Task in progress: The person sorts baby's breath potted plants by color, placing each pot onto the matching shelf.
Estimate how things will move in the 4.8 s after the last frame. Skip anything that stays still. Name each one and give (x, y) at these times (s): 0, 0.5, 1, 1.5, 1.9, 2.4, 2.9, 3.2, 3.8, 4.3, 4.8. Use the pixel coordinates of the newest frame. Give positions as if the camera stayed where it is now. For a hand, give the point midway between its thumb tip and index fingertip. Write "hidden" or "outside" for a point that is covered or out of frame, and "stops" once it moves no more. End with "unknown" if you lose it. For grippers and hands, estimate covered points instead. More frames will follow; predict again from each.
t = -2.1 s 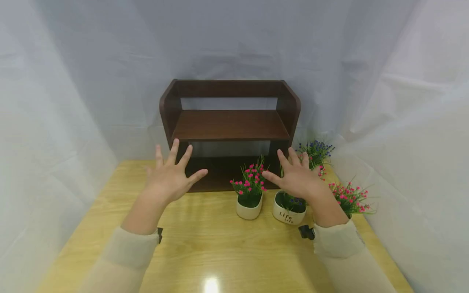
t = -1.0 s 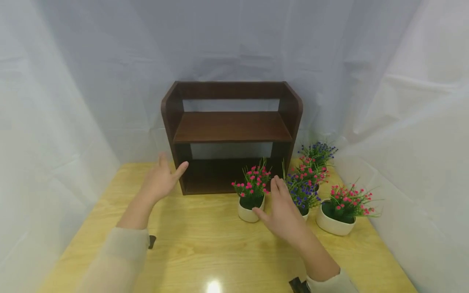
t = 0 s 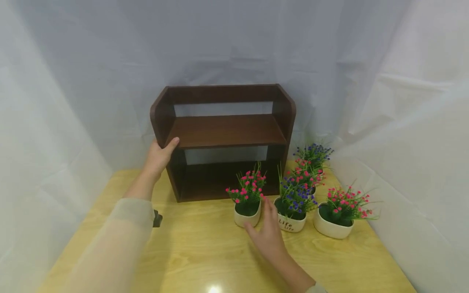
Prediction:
pink baby's breath in white pot: (247, 203) (246, 204) (247, 203) (245, 201) (236, 202) (218, 197) (209, 191) (206, 187) (202, 181) (201, 177) (200, 175)
right hand: (249, 206) (242, 203) (243, 203) (241, 202) (232, 203) (217, 199) (208, 192) (206, 188) (202, 183) (199, 178) (198, 175)

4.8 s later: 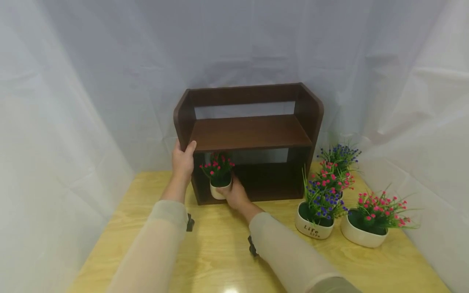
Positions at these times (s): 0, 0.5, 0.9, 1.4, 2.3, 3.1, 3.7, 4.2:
right hand: (218, 178) (218, 177) (218, 177) (222, 177) (245, 192) (262, 190) (305, 185) (342, 197)

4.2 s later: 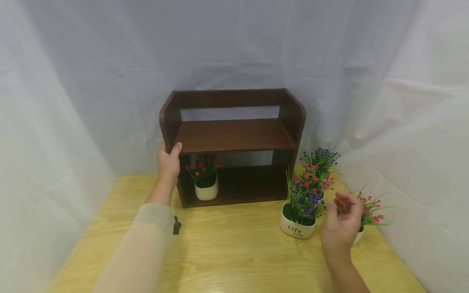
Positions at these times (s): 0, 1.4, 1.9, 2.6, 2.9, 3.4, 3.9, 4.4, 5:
purple baby's breath in white Life pot: (300, 212) (300, 212) (300, 212) (301, 211) (300, 213) (296, 217) (294, 218) (292, 215) (285, 205)
right hand: (323, 196) (315, 212) (318, 218) (299, 215) (298, 218) (294, 222) (290, 223) (290, 219) (284, 212)

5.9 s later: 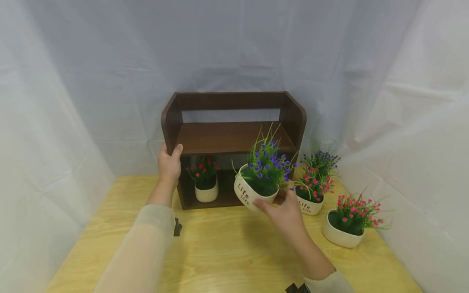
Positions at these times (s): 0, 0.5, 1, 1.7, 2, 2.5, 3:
purple baby's breath in white Life pot: (260, 177) (244, 151) (230, 137) (220, 126) (220, 126) (213, 123) (209, 120)
right hand: (256, 188) (242, 162) (231, 147) (222, 135) (224, 135) (215, 134) (209, 133)

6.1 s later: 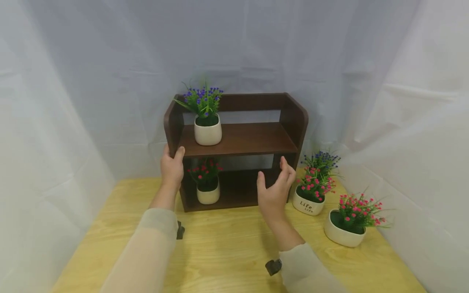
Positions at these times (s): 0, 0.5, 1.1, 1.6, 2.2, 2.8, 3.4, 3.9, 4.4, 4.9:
pink baby's breath in white oval pot: (349, 221) (349, 221) (349, 221) (349, 221) (349, 221) (347, 219) (344, 218) (341, 219) (340, 218) (334, 215)
right hand: (265, 164) (308, 186) (347, 188) (377, 201) (380, 212) unknown

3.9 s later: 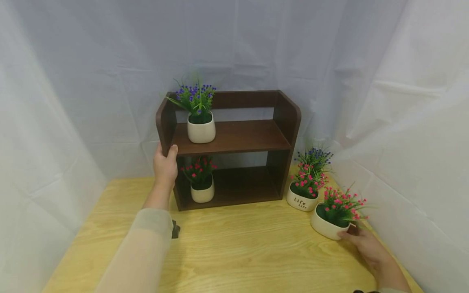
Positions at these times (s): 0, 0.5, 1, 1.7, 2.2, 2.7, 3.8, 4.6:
pink baby's breath in white oval pot: (334, 214) (333, 214) (327, 211) (315, 208) (303, 208) (291, 208) (258, 198) (252, 193)
right hand: (330, 219) (329, 217) (324, 217) (313, 215) (300, 216) (289, 215) (257, 204) (249, 200)

